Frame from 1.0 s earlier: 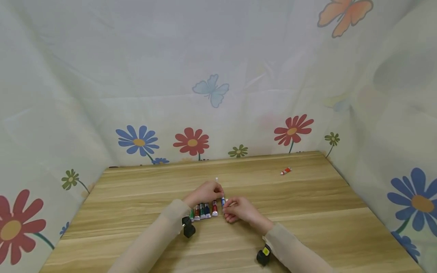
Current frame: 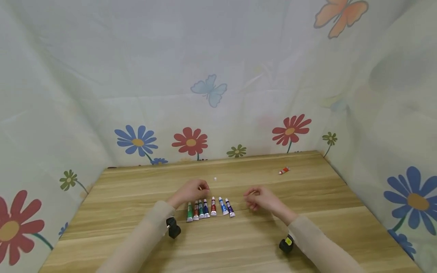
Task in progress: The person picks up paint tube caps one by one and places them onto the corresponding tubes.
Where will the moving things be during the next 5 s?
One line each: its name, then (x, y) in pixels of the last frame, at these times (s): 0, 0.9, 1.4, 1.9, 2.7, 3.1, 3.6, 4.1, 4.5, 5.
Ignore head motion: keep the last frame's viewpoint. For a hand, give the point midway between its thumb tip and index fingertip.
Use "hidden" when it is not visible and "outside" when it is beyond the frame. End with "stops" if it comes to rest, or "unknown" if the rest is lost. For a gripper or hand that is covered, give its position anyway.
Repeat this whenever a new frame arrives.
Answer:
left hand: (205, 190) (201, 185) (210, 178) (213, 180) (204, 182) (195, 184) (188, 187) (184, 193) stops
right hand: (240, 196) (273, 184) (293, 180) (305, 181) (293, 176) (288, 178) (284, 177) (278, 174) (277, 173) (282, 176)

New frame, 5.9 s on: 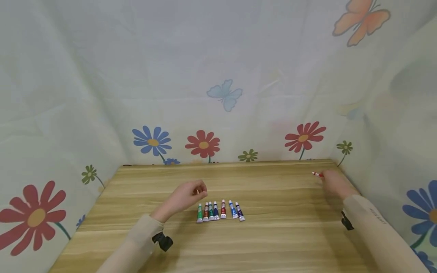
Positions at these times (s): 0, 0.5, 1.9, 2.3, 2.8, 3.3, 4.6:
orange-red paint tube: (319, 175) (315, 168) (276, 175) (267, 180) (257, 184) (249, 188) (243, 192)
small white tube cap: hidden hidden (222, 180) (225, 181) (227, 183) (231, 185) (235, 191)
left hand: (204, 192) (206, 190) (220, 180) (223, 181) (224, 183) (229, 185) (233, 190)
right hand: (315, 177) (312, 171) (272, 178) (263, 183) (254, 187) (244, 189) (240, 192)

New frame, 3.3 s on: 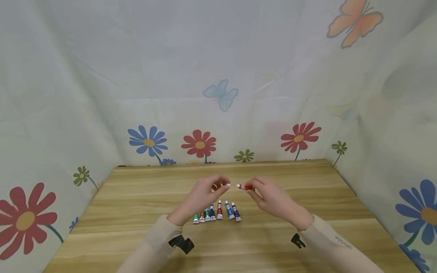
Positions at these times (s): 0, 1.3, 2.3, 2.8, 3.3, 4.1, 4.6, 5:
orange-red paint tube: (246, 187) (239, 191) (238, 189) (240, 193) (238, 196) (235, 194) (238, 197) (243, 204)
small white tube cap: (228, 185) (231, 191) (228, 187) (229, 191) (228, 195) (225, 192) (227, 196) hidden
left hand: (226, 185) (229, 190) (226, 186) (228, 191) (228, 194) (224, 191) (226, 196) (230, 204)
right hand: (241, 189) (237, 192) (237, 191) (236, 194) (235, 198) (235, 195) (235, 198) (240, 203)

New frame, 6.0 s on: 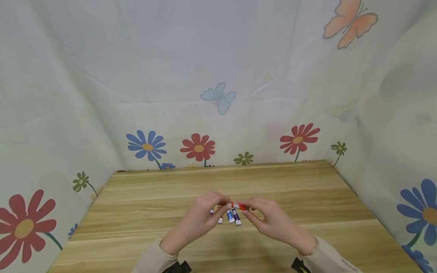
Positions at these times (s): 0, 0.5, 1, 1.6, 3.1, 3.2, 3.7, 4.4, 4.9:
orange-red paint tube: (240, 206) (240, 209) (238, 211) (237, 207) (262, 186) (263, 187) (262, 194) (258, 207) (257, 210)
small white tube cap: hidden hidden hidden hidden (255, 180) (255, 181) (254, 188) (251, 206) (252, 205)
left hand: (228, 204) (228, 206) (226, 207) (225, 202) (196, 195) (195, 196) (191, 200) (186, 209) (188, 211)
right hand: (235, 208) (235, 209) (234, 210) (233, 208) (258, 189) (258, 190) (257, 197) (254, 207) (252, 211)

